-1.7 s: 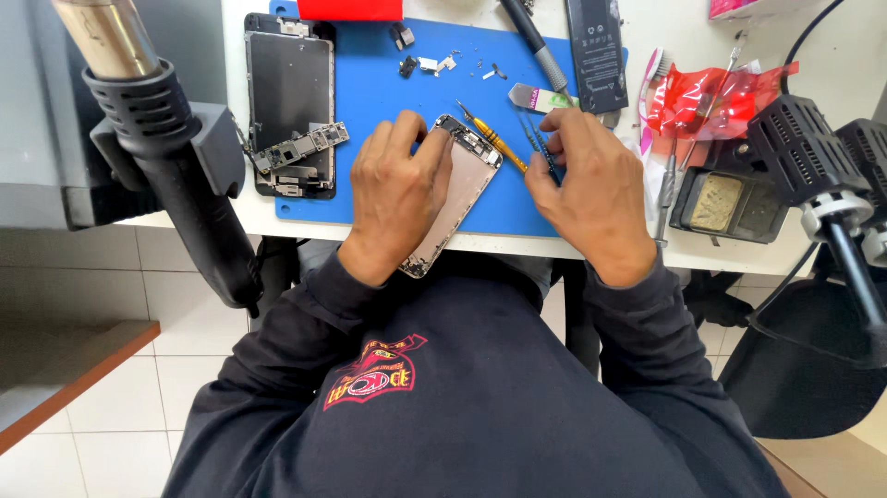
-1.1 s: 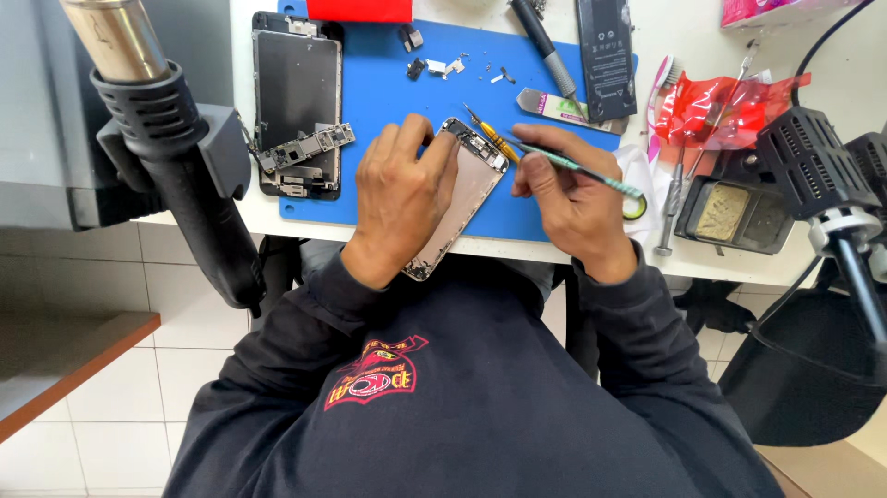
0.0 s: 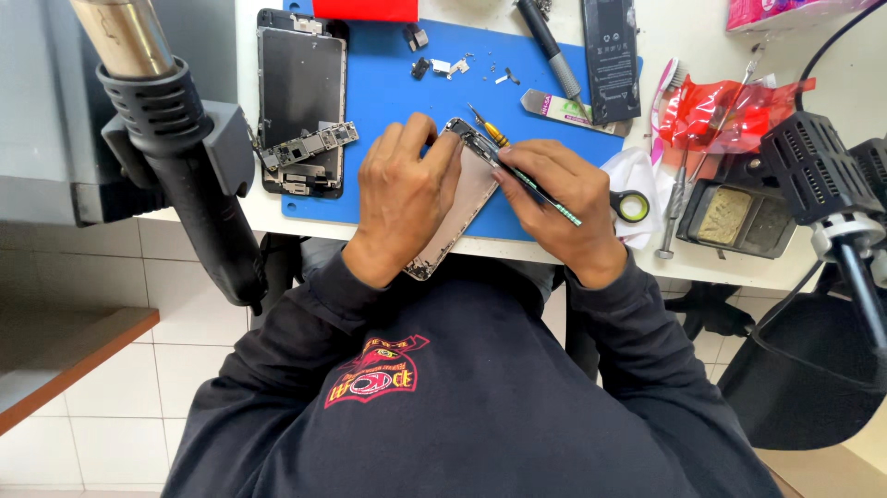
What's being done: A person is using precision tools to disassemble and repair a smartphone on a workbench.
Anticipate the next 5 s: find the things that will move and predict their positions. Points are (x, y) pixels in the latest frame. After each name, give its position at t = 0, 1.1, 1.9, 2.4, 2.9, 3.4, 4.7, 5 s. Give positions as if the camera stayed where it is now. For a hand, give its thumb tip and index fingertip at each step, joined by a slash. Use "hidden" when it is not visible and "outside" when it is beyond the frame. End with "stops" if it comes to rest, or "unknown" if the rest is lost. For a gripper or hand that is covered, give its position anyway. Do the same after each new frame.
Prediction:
green-handled precision pick tool: (538, 191) (529, 204) (538, 219) (539, 216) (533, 193) (534, 191) (526, 123) (516, 122)
right hand: (498, 165)/(499, 157) (495, 172)/(492, 165) (498, 180)/(494, 177) (497, 176)/(495, 174) (491, 160)/(492, 156) (490, 159)/(491, 157) (536, 152)/(546, 129) (536, 152)/(535, 133)

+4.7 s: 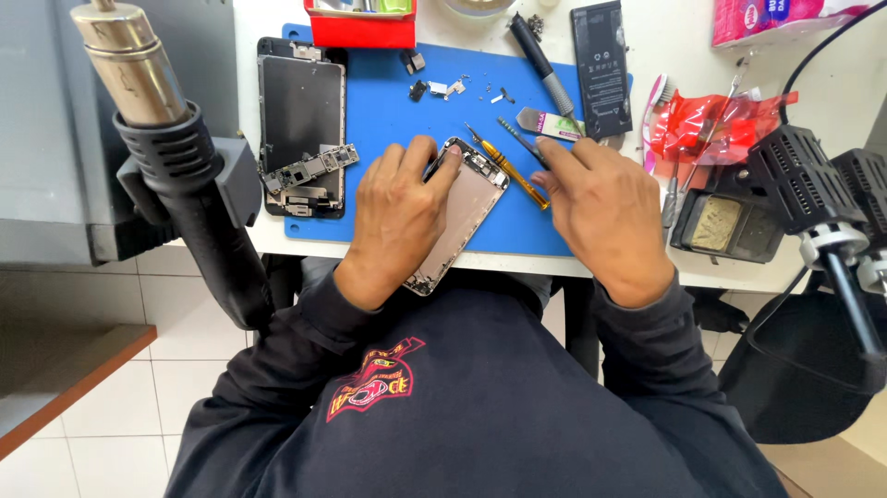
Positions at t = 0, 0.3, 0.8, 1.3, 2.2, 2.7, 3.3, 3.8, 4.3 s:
gold precision screwdriver: (510, 170) (510, 170) (505, 157) (592, 82) (590, 103) (542, 60) (473, 112) (483, 117) (487, 114)
left hand: (452, 170)/(456, 159) (453, 170)/(457, 159) (453, 168)/(457, 159) (428, 175)/(452, 151) (452, 173)/(454, 162) stops
right hand: (534, 168)/(542, 145) (533, 166)/(531, 148) (520, 190)/(520, 167) (555, 121)/(619, 48) (596, 124)/(585, 108) (622, 88)/(546, 105) (521, 130)/(490, 95) (526, 139)/(494, 99) (530, 132)/(500, 91)

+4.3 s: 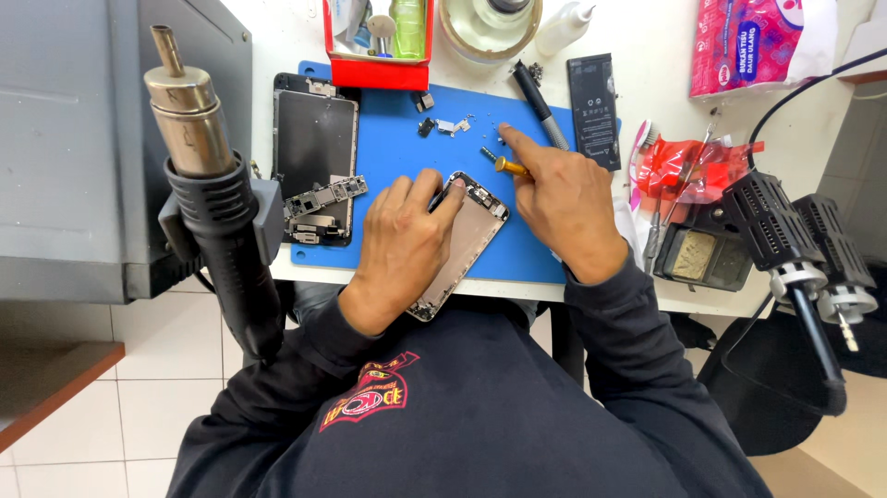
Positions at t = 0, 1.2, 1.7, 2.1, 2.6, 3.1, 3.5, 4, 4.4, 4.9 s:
gold precision screwdriver: (514, 167) (555, 125) (547, 123) (568, 121) (576, 124) (581, 127) (580, 128) (580, 135) (564, 146) (556, 148)
left hand: (456, 201)/(461, 191) (444, 198)/(458, 182) (442, 198)/(458, 182) (441, 200)/(457, 184) (443, 200)/(455, 185) (445, 199)/(454, 188) (446, 194)/(452, 191) (461, 196)/(465, 171) (463, 199)/(455, 193) (455, 202)/(449, 186)
right hand: (531, 167)/(502, 129) (529, 127)/(569, 88) (525, 123)/(557, 90) (550, 118)/(593, 98) (559, 117)/(602, 100) (563, 122)/(607, 103) (561, 123)/(606, 104) (560, 130)/(605, 109) (550, 140)/(587, 119) (539, 145)/(572, 123)

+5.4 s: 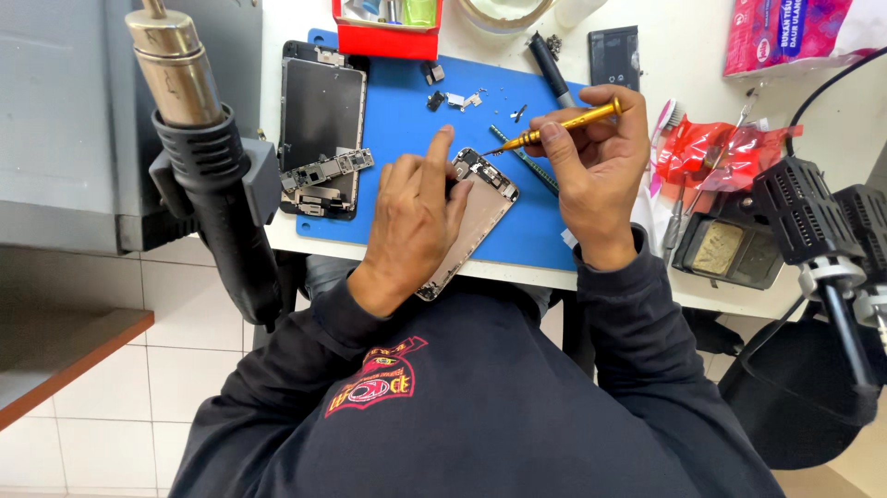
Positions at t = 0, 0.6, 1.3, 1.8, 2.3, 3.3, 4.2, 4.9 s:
gold precision screwdriver: (559, 127) (561, 131) (560, 132) (556, 136) stops
left hand: (469, 182)/(450, 130) (460, 183)/(438, 119) (462, 204)/(443, 124) (457, 193)/(464, 173) (474, 181)/(459, 180) (469, 174)/(459, 182) (468, 174)/(465, 175) (467, 174)/(467, 176)
right hand: (545, 123)/(580, 100) (546, 126)/(583, 105) (546, 127)/(582, 104) (540, 133)/(574, 111) (536, 131)/(573, 124) stops

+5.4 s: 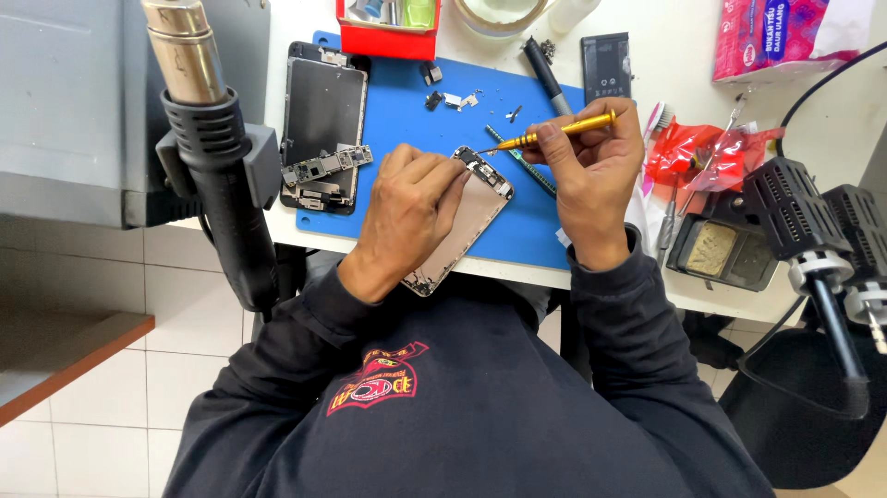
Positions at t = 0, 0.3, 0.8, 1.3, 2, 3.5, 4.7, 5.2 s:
left hand: (465, 174)/(465, 176) (465, 174)/(466, 176) (425, 130)/(424, 135) (413, 144)/(423, 123) (476, 160)/(469, 153) (472, 155)/(474, 159) (477, 156)/(476, 158) (440, 179)/(439, 163)

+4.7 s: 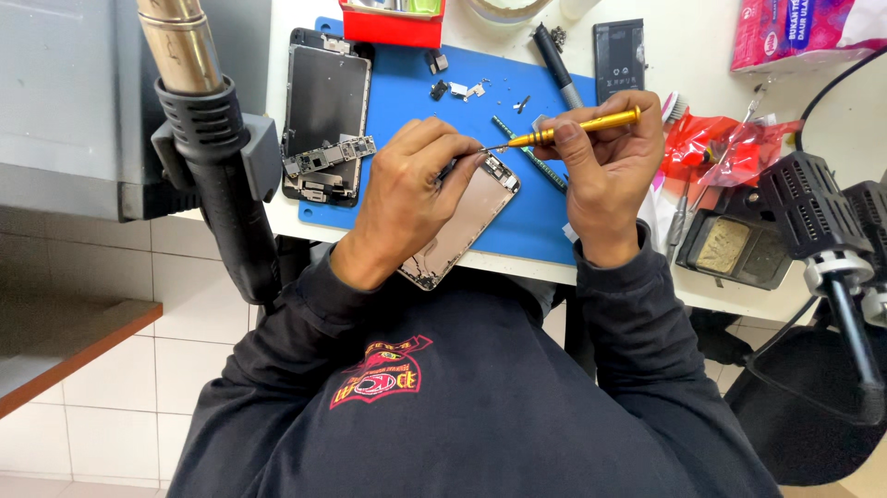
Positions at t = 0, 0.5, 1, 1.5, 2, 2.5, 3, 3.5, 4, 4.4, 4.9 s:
gold precision screwdriver: (570, 130) (568, 129) (555, 148) (523, 165) (516, 166) (509, 168) (477, 178) (455, 184) (454, 181) (454, 181) (464, 177)
left hand: (482, 150)/(481, 152) (444, 174)/(442, 157) (444, 184)/(446, 178) (452, 187)/(453, 180) (453, 187)/(452, 180) (453, 188)/(452, 177) (451, 190)/(451, 180) (441, 181)/(445, 182) (443, 185)/(444, 182) (438, 183)/(442, 182) (441, 179)/(448, 175)
right hand: (568, 120)/(601, 115) (563, 116)/(599, 111) (537, 142)/(582, 130) (508, 165)/(551, 148) (497, 168)/(533, 153) (488, 171)/(525, 157) (467, 178)/(461, 151) (470, 179)/(474, 184) (461, 179)/(475, 179) (456, 180)/(476, 182) (450, 181)/(462, 164)

